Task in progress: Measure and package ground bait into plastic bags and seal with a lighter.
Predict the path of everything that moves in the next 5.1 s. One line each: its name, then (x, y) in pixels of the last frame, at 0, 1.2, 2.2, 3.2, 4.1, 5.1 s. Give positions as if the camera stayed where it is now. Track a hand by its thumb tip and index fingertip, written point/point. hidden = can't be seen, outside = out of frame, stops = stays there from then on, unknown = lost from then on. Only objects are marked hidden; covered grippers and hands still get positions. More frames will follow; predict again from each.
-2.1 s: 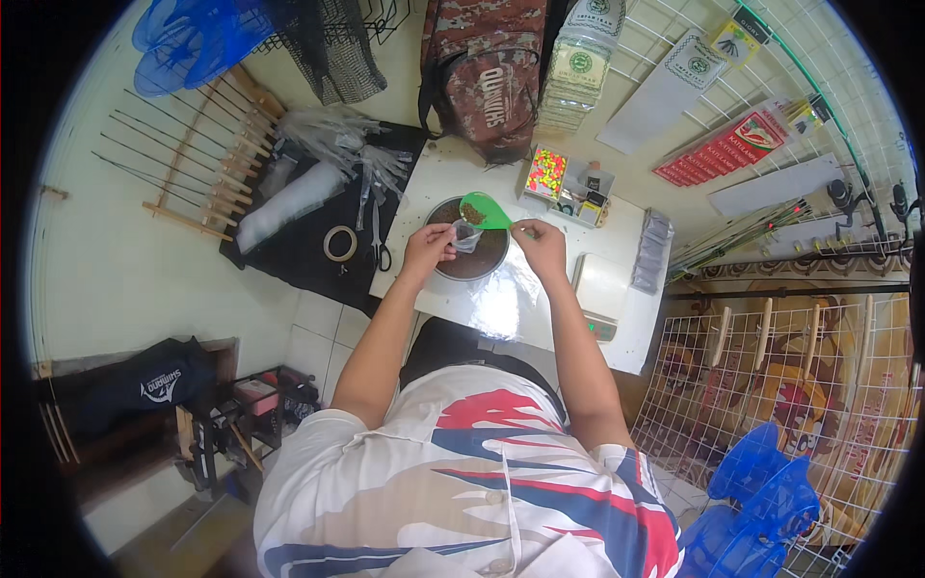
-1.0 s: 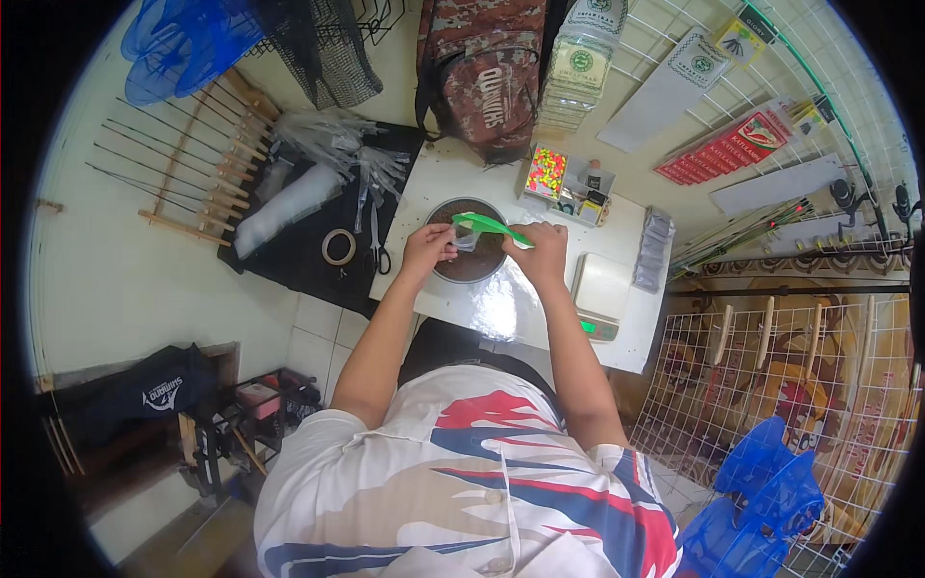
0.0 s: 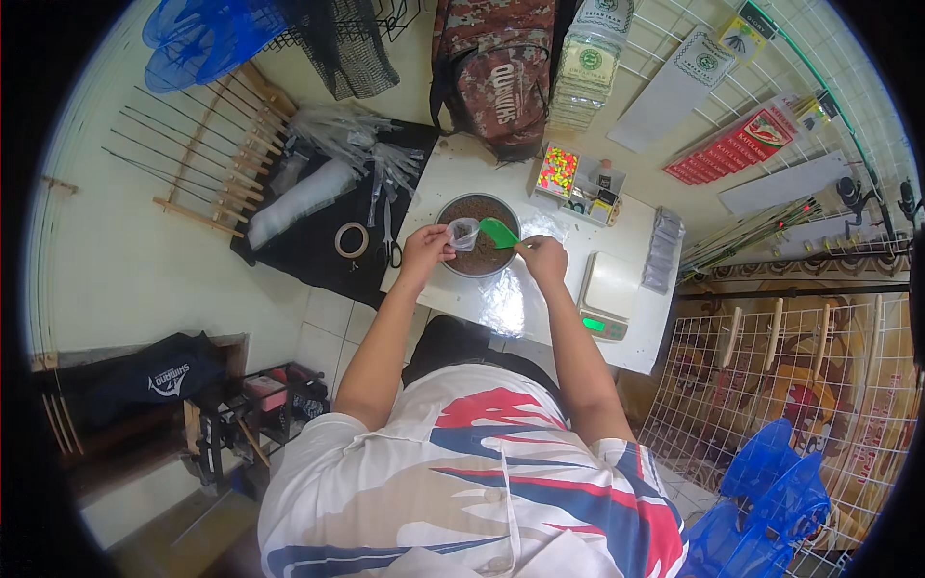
green plastic scoop: (500, 234) (497, 224) (492, 238) (474, 233) stops
small clear plastic bag: (462, 236) (478, 240) (474, 241) (489, 243) (492, 228) (526, 233)
left hand: (447, 233)/(447, 230) (465, 232)/(465, 231) (461, 237)/(464, 230) (480, 247)/(464, 231) (477, 223)/(471, 220) (502, 258)/(507, 231)
right hand: (517, 249)/(523, 247) (522, 243)/(528, 235) (505, 236)/(512, 233) (503, 241)/(508, 238) (501, 243)/(502, 243) (543, 253)/(545, 233)

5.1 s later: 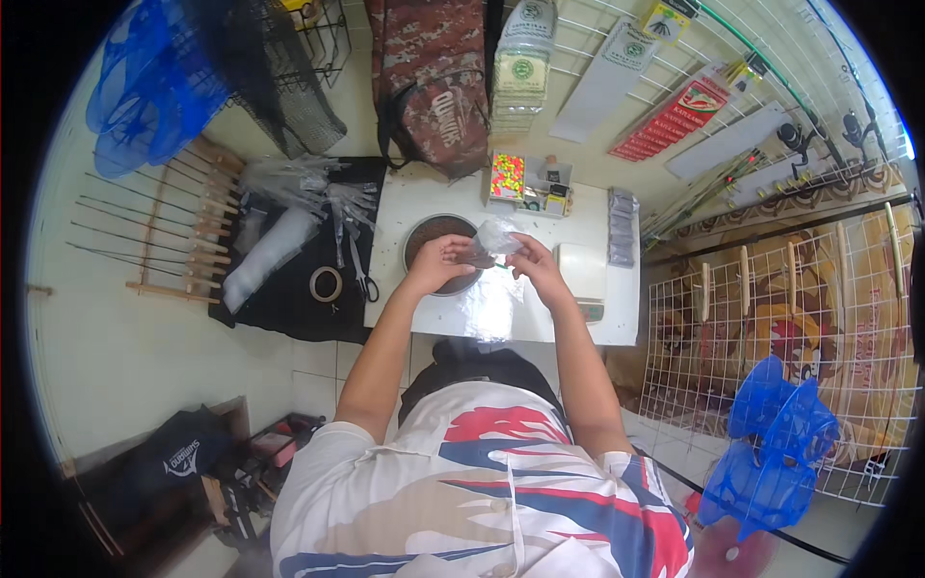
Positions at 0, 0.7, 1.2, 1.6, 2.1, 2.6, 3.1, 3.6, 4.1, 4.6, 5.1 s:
small clear plastic bag: (490, 243) (566, 258) (591, 266) (591, 273) stops
left hand: (473, 270)/(471, 244) (553, 264)/(545, 251) (573, 268)/(568, 260) (574, 270)/(570, 259) (573, 273)/(562, 258) (580, 273)/(562, 260) (577, 264)/(560, 258) (533, 259)/(524, 260) (447, 271)/(439, 270) (429, 283)/(406, 266) (433, 282)/(407, 262)
right hand: (510, 258)/(507, 238) (572, 259)/(565, 243) (590, 272)/(592, 268) (592, 276)/(595, 269) (583, 277)/(586, 271) (586, 274)/(591, 264) (600, 259)/(601, 256) (591, 231)/(589, 231) (487, 259)/(490, 252) (468, 261)/(476, 260) (475, 254)/(478, 249)

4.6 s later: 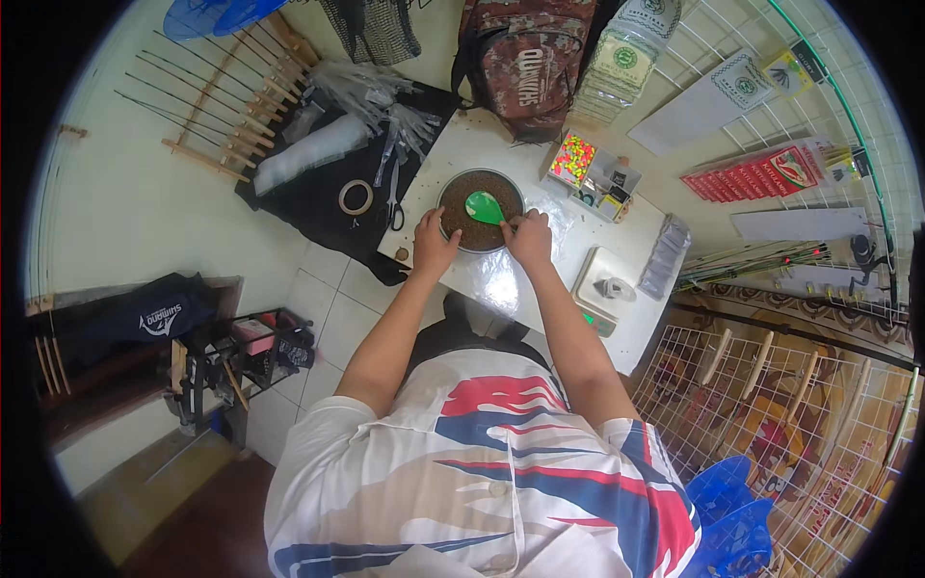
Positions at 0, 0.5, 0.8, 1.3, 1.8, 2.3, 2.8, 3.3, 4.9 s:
green plastic scoop: (486, 208) (494, 205) (498, 208) (499, 212) (503, 210) (515, 208) (634, 257) (640, 284) (637, 284)
left hand: (456, 233)/(440, 208) (460, 233)/(442, 205) (461, 235)/(446, 207) (461, 235)/(449, 211) (462, 235)/(451, 214) (464, 231)/(453, 214) (561, 251)/(557, 245) (590, 274)/(579, 270) (602, 273)/(591, 272)
right hand: (502, 226)/(511, 228) (512, 222)/(517, 218) (517, 223)/(520, 218) (517, 228)/(522, 223) (520, 227)/(526, 224) (530, 227)/(533, 228) (633, 277)/(634, 279) (641, 300)/(644, 301) (639, 296)/(645, 293)

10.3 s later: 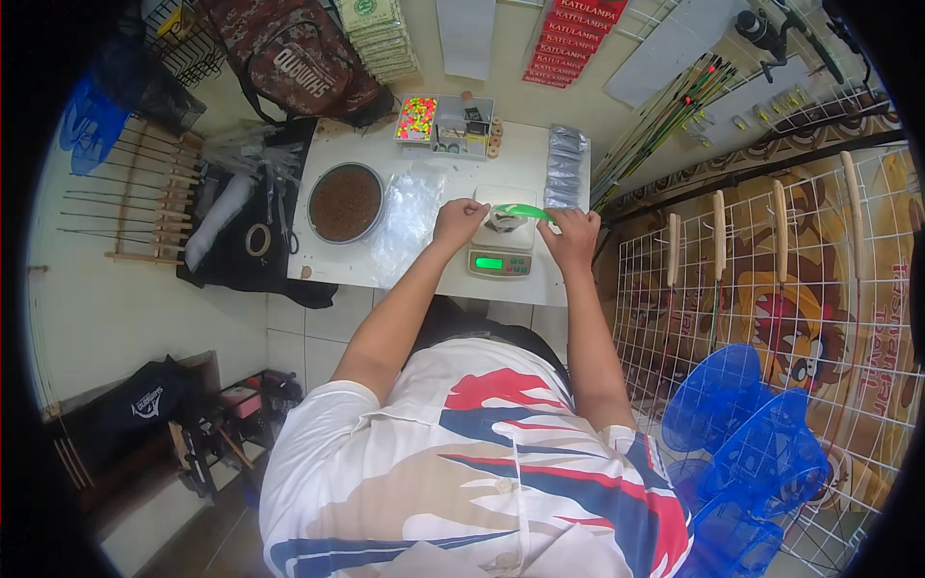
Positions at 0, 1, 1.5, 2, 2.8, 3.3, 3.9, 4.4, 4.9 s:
green plastic scoop: (522, 211) (460, 177) (370, 198) (371, 176) (372, 185) (374, 186) (366, 189) (369, 196) (394, 184)
left hand: (489, 209)/(480, 213) (438, 204)/(436, 211) (346, 222)/(345, 228) (336, 221)/(335, 226) (341, 215)/(342, 218) (341, 215)/(341, 218) (339, 219)/(340, 222) (341, 219)/(342, 222) (362, 215)/(363, 219)
right hand: (543, 221)/(548, 215) (482, 191)/(488, 188) (386, 200)/(395, 193) (386, 183)/(392, 178) (387, 191)/(398, 186) (389, 194)/(400, 189) (381, 196)/(390, 188) (382, 202)/(395, 201) (411, 195)/(424, 200)

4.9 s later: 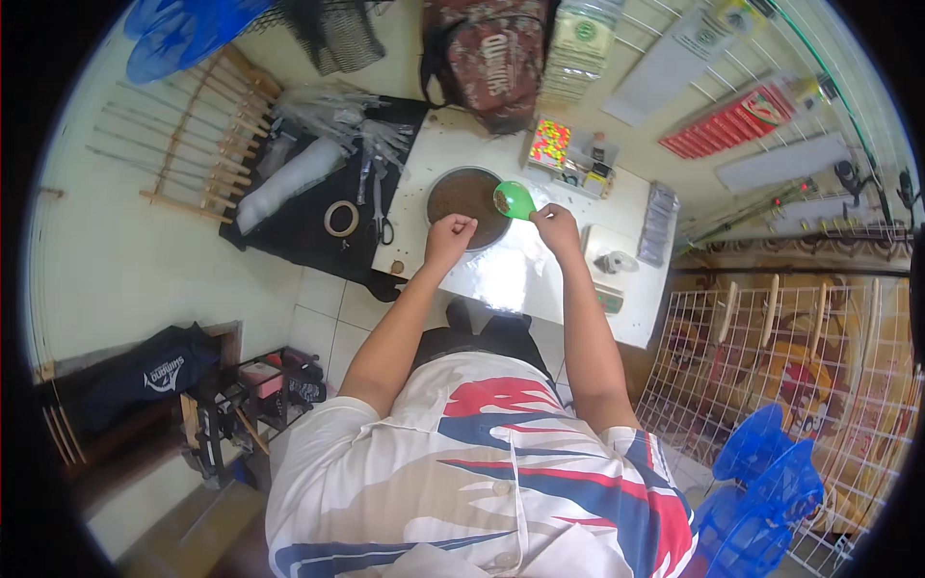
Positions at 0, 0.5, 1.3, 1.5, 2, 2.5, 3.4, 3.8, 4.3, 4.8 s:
green plastic scoop: (515, 201) (627, 242) (625, 251) (626, 249) (627, 249) (626, 251) (627, 246) (628, 245) (563, 221) (486, 217)
small clear plastic bag: (616, 262) (616, 262) (623, 266) (623, 266) (627, 267) (626, 264) (633, 268) (632, 268) (617, 265) (617, 265)
left hand: (475, 223)/(472, 226) (570, 248)/(562, 247) (601, 258)/(585, 259) (601, 256)/(587, 257) (601, 254)/(590, 253) (597, 252)/(588, 252) (602, 249)/(590, 250) (600, 250)/(588, 250) (538, 233)/(529, 237) (457, 226)/(452, 234)
right hand: (531, 217)/(540, 224) (634, 260)/(638, 269) (637, 267)/(642, 269) (637, 266)/(642, 268) (639, 264)/(645, 266) (639, 263)/(646, 265) (638, 263)/(644, 268) (638, 263)/(644, 268) (583, 236)/(587, 240) (504, 225)/(512, 227)

